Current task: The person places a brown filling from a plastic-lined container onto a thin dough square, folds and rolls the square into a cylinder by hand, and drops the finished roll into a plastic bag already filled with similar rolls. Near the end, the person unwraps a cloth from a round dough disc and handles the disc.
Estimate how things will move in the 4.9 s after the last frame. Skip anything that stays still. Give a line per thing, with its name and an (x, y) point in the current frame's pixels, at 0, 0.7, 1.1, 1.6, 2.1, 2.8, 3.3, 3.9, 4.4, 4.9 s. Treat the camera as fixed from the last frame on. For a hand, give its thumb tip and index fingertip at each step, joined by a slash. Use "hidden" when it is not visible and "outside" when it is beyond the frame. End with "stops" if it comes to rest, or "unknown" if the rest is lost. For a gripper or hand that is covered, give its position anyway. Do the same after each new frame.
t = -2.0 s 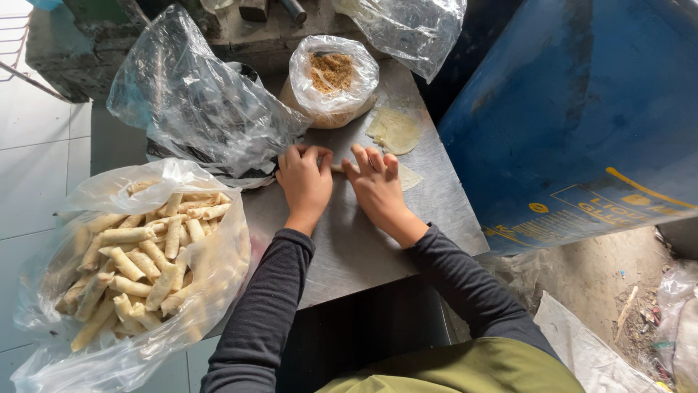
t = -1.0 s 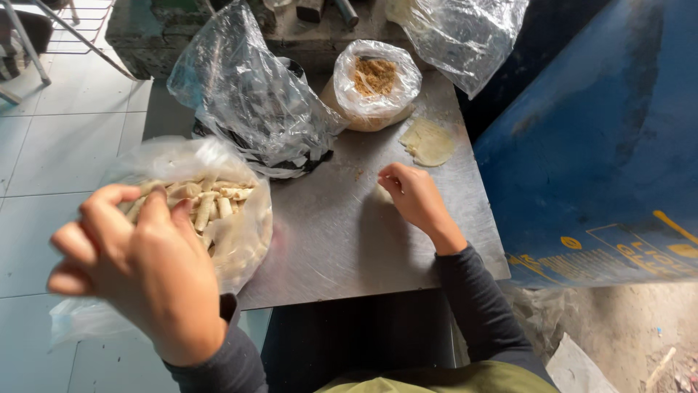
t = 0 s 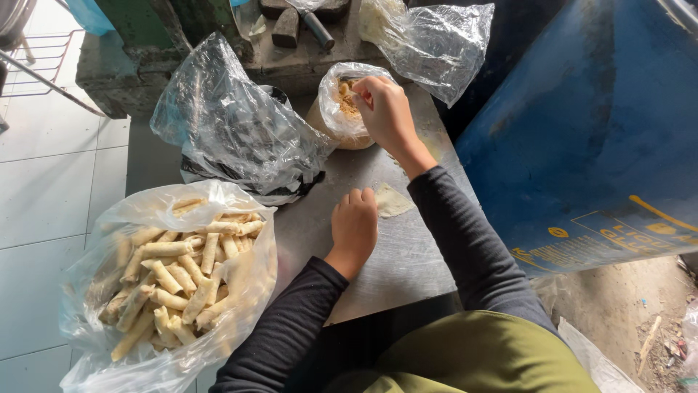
small clear plastic spoon: (352, 93) (357, 92) (394, 93) (405, 197) (392, 217) (396, 116) (353, 100) stops
right hand: (353, 98)/(357, 90) (367, 76)/(366, 80) (418, 84)/(407, 87) (435, 192)/(425, 192) (413, 230)/(406, 222) (423, 127)/(416, 118) (410, 204)/(415, 199) (386, 218)/(386, 208) stops

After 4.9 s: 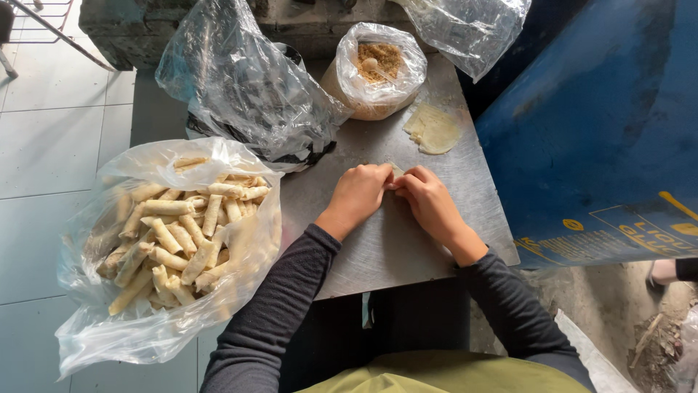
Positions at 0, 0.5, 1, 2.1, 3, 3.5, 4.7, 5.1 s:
thin dough wrapper: (394, 177) (390, 181) (392, 171) (390, 166) (304, 182) hidden hidden hidden
thin dough wrapper: hidden hidden hidden hidden (426, 126) (436, 125) (385, 177) (390, 181)
left hand: (388, 180)/(387, 180) (387, 179)/(385, 172) (391, 175)/(381, 173) (380, 162)/(372, 160) (296, 203)/(290, 197) (151, 182)/(157, 171) (373, 182)/(363, 179) (382, 173)/(361, 169)
right hand: (398, 192)/(395, 184) (397, 181)/(397, 175) (393, 174)/(404, 172) (397, 161)/(402, 156) (435, 131)/(436, 128) (450, 111)/(449, 107) (401, 174)/(410, 170) (408, 152)/(419, 151)

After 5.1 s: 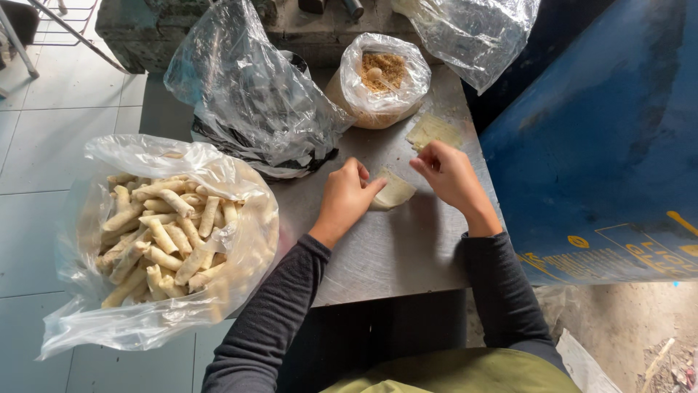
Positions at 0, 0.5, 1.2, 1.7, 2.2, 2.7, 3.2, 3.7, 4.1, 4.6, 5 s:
small clear plastic spoon: (376, 76) (377, 74) (384, 64) (374, 66) (399, 63) (411, 167) (397, 197) (417, 188) (380, 81) stops
left hand: (384, 182)/(363, 177) (376, 193)/(363, 176) (373, 188)/(365, 175) (372, 186)/(363, 172) (370, 187)/(361, 171) (364, 184)/(359, 169) (365, 186)/(359, 171) (365, 181)/(364, 170) (385, 196)/(377, 179) stops
right hand: (411, 161)/(422, 161) (386, 84)/(384, 76) (393, 53)/(391, 51) (378, 62)/(376, 60) (422, 46)/(410, 50) (448, 157)/(434, 157) (427, 207)/(414, 199) (444, 197)/(434, 187) (400, 92)/(414, 59) (410, 191)/(415, 189) (401, 197)/(402, 182)

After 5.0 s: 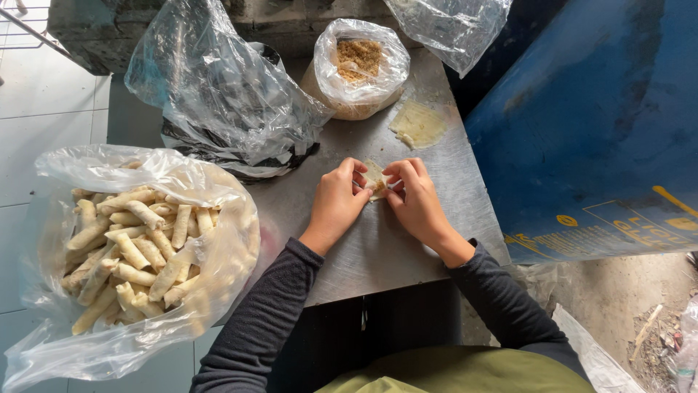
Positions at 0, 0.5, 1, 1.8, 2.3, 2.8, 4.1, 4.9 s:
thin dough wrapper: (375, 181) (372, 179) (371, 176) (371, 176) (370, 175) (370, 170) (368, 149) hidden
left hand: (370, 190)/(364, 172) (372, 195)/(363, 179) (371, 200)/(363, 185) (369, 183)/(366, 180) (369, 174)/(361, 172) (364, 169)/(356, 165) (365, 151)/(363, 145) (148, 230)/(116, 221)
right hand: (388, 188)/(387, 172) (381, 195)/(373, 185) (377, 188)/(376, 185) (378, 185)/(380, 178) (373, 175)/(380, 168) (373, 169)/(379, 164) (390, 156)/(367, 142) (447, 138)/(432, 128)

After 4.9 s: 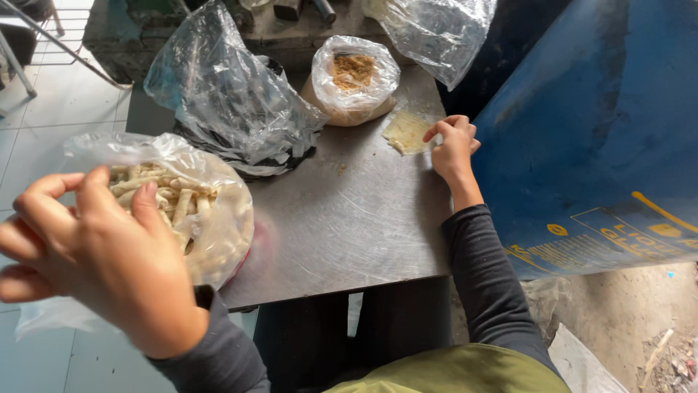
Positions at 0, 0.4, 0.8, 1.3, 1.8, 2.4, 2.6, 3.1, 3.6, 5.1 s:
small clear plastic spoon: hidden hidden hidden hidden hidden (365, 83) (349, 73) (366, 66) (370, 77) (405, 175)
thin dough wrapper: (409, 132) (405, 133) (408, 138) (445, 121) (391, 170) (388, 171) (388, 171) (388, 171) (388, 171) (383, 174)
left hand: (154, 211)/(127, 200) (393, 142)/(395, 143) (389, 137)/(394, 131) (393, 146)/(404, 137) (378, 168)/(367, 164) (373, 171)/(364, 166) (374, 172)/(364, 168) (365, 167)/(365, 164) stops
right hand: (441, 148)/(426, 139) (414, 142)/(412, 142) (404, 154)/(413, 148) (452, 109)/(452, 106) (402, 126)/(404, 121) (368, 87)/(366, 79) (349, 64)/(346, 59) (381, 47)/(379, 52) (387, 52)/(378, 61) (435, 180)/(429, 178)

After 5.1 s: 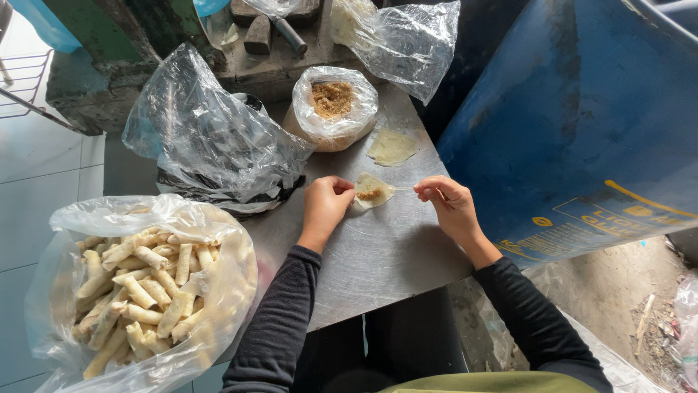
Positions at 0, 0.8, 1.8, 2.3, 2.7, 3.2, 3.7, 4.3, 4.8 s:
small clear plastic spoon: (393, 190) (327, 100) stops
thin dough wrapper: (372, 192) (374, 192) (366, 191) (366, 185) (366, 186) (365, 183) (366, 180) (367, 189) (358, 176)
left hand: (352, 190)/(351, 187) (362, 192)/(358, 184) (365, 204)/(360, 194) (365, 189)/(361, 184) (361, 196)/(359, 192) (364, 184)/(355, 184) (360, 181)/(354, 183) (360, 189)/(355, 191) (353, 181)/(354, 176)
right hand: (423, 191)/(418, 190) (387, 170)/(390, 155) (381, 204)/(369, 196) (371, 192)/(372, 186) (374, 193)/(374, 188) (367, 185)/(374, 179) (370, 181)/(377, 177) (375, 184)/(376, 180) (380, 186)/(359, 170)

